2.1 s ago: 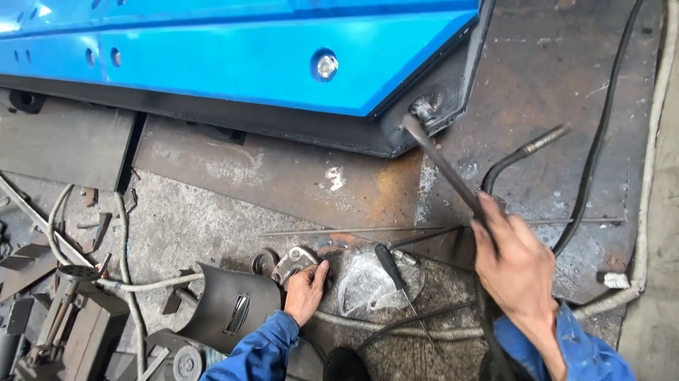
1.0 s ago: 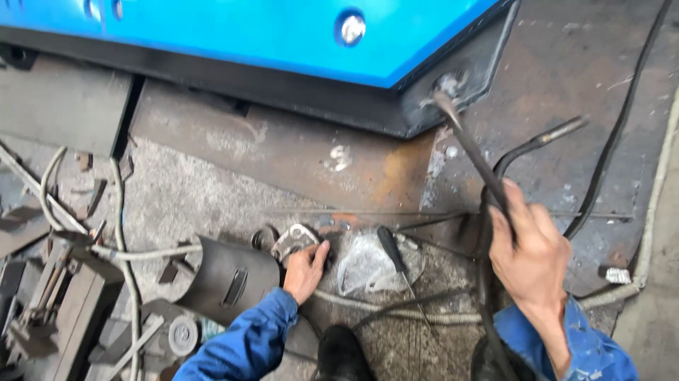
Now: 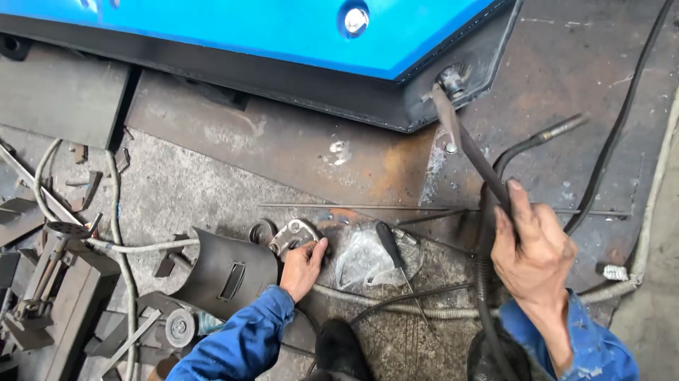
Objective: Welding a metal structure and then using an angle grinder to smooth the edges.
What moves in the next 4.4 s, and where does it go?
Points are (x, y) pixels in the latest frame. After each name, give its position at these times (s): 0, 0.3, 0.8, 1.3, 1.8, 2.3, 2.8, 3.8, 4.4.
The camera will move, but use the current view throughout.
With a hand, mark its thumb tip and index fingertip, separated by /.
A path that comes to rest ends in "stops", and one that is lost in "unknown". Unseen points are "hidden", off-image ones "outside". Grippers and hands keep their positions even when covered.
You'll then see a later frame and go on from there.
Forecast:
metal chipping hammer: (477, 159) (482, 156) (488, 154) (490, 150) (521, 181) (554, 201) (540, 202) hidden (472, 210)
left hand: (324, 241)/(320, 254) (324, 242)/(320, 256) (325, 242)/(319, 256) (323, 245)/(319, 257) (336, 231)/(331, 225) (402, 142)/(412, 108) (405, 169)/(425, 145) (375, 180)/(390, 158) (426, 318)/(424, 290)
right hand: (501, 208)/(514, 180) (502, 205)/(515, 175) (502, 203)/(515, 171) (499, 197)/(514, 167) (508, 235)/(525, 213) (522, 257)/(531, 235) (512, 259)/(516, 241) unknown

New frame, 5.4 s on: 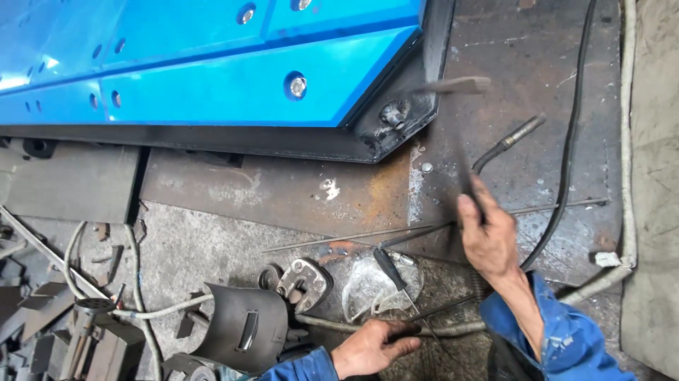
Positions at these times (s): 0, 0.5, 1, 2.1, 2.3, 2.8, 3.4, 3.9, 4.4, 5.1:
metal chipping hammer: (458, 148) (456, 151) (453, 152) (435, 162) (438, 163) (441, 172) (408, 178) (424, 169) (418, 174) (444, 165)
left hand: (416, 345)/(417, 330) (415, 345)/(415, 333) (415, 347)/(415, 336) (372, 355)/(369, 331) (375, 350)/(373, 326) (379, 354)/(383, 327) (363, 374)/(370, 341) outside/(366, 361) outside/(364, 360) outside/(370, 361)
right hand: (458, 202)/(465, 177) (458, 205)/(467, 183) (458, 203)/(465, 180) (435, 204)/(439, 185) (427, 210)/(425, 195) (431, 219)/(425, 215) (440, 208)/(437, 187) (469, 197)/(461, 180) (465, 197)/(462, 179) (456, 205)/(461, 185)

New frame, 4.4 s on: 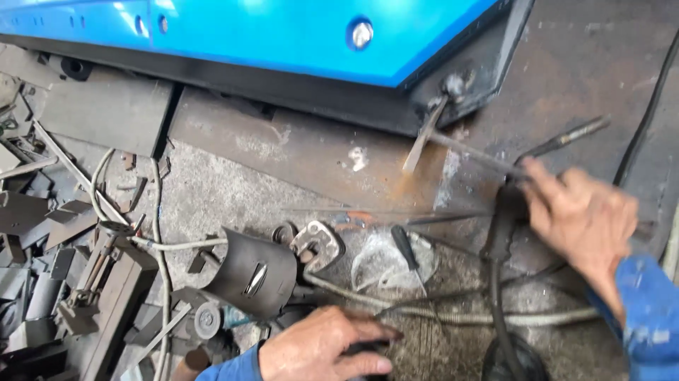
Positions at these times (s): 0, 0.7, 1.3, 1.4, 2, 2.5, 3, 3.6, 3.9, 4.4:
metal chipping hammer: (477, 156) (513, 150) (501, 146) (519, 145) (497, 150) (496, 147) (497, 151) (525, 155) (509, 162) (505, 161)
left hand: (385, 366)/(395, 333) (391, 362)/(398, 334) (392, 358)/(399, 332) (393, 360)/(401, 333) (392, 357)/(401, 329) (392, 359)/(401, 329) (394, 353)/(401, 327) (396, 349)/(405, 325) (394, 347)/(401, 321) (392, 341)/(400, 317)
right hand: (526, 190)/(529, 170) (518, 195)/(527, 175) (507, 197)/(515, 178) (509, 196)/(516, 177) (505, 201)/(513, 184) (499, 201)/(492, 196) (490, 203)/(480, 211) (492, 205)/(470, 214) (480, 209)/(460, 218) (474, 210)/(451, 208)

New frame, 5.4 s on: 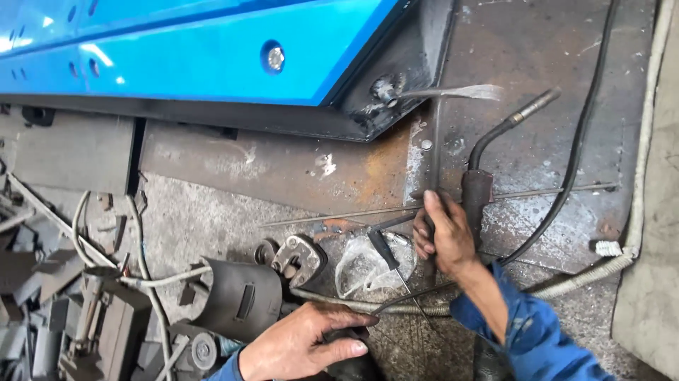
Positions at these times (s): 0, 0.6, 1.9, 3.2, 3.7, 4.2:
metal chipping hammer: (436, 148) (353, 327) outside hidden hidden hidden
teal angle grinder: (230, 347) (230, 347) (230, 347) hidden hidden (213, 379)
left hand: (360, 352)/(370, 324) (345, 315)/(357, 309) outside unknown
right hand: (435, 198)/(426, 217) (361, 358)/(365, 346) (507, 293)/(498, 271) unknown

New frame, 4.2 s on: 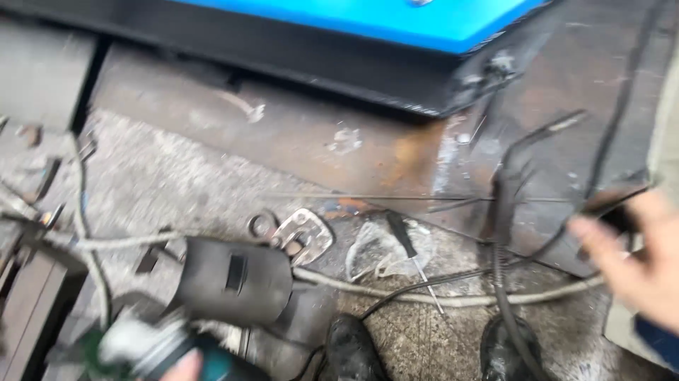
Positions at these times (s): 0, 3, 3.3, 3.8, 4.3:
teal angle grinder: (196, 360) (377, 259) stops
left hand: (202, 338)/(179, 317) (315, 213)/(312, 199) (310, 195)/(302, 178) (312, 192)/(298, 188) (301, 204)/(295, 193)
right hand: (563, 228)/(573, 214) (493, 234)/(494, 202) (431, 202)/(426, 176) (417, 204)/(414, 187) (417, 215)/(415, 184)

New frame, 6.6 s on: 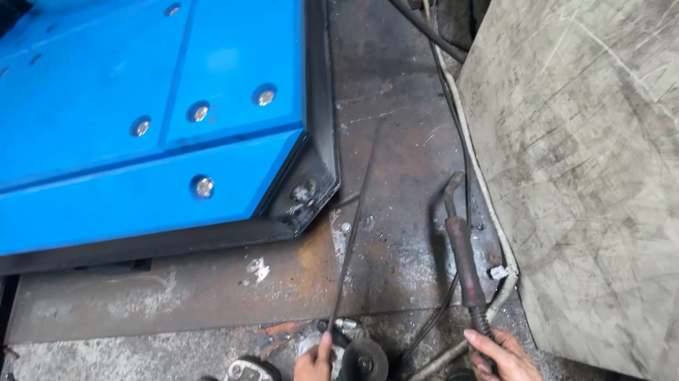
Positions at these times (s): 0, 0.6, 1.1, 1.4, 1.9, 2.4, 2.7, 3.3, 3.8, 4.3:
teal angle grinder: (355, 370) outside outside outside outside outside (337, 376) (365, 351) (419, 284) (398, 308)
welding torch with curved neck: (460, 243) (418, 277) (425, 297) (426, 293) (429, 298) stops
right hand: (472, 336)/(480, 348) (448, 345)/(450, 344) (423, 332)/(447, 296) (409, 331)/(422, 298) outside outside outside/(344, 357) (378, 346)/(370, 338) (420, 280)/(398, 276) (390, 304)/(387, 291)

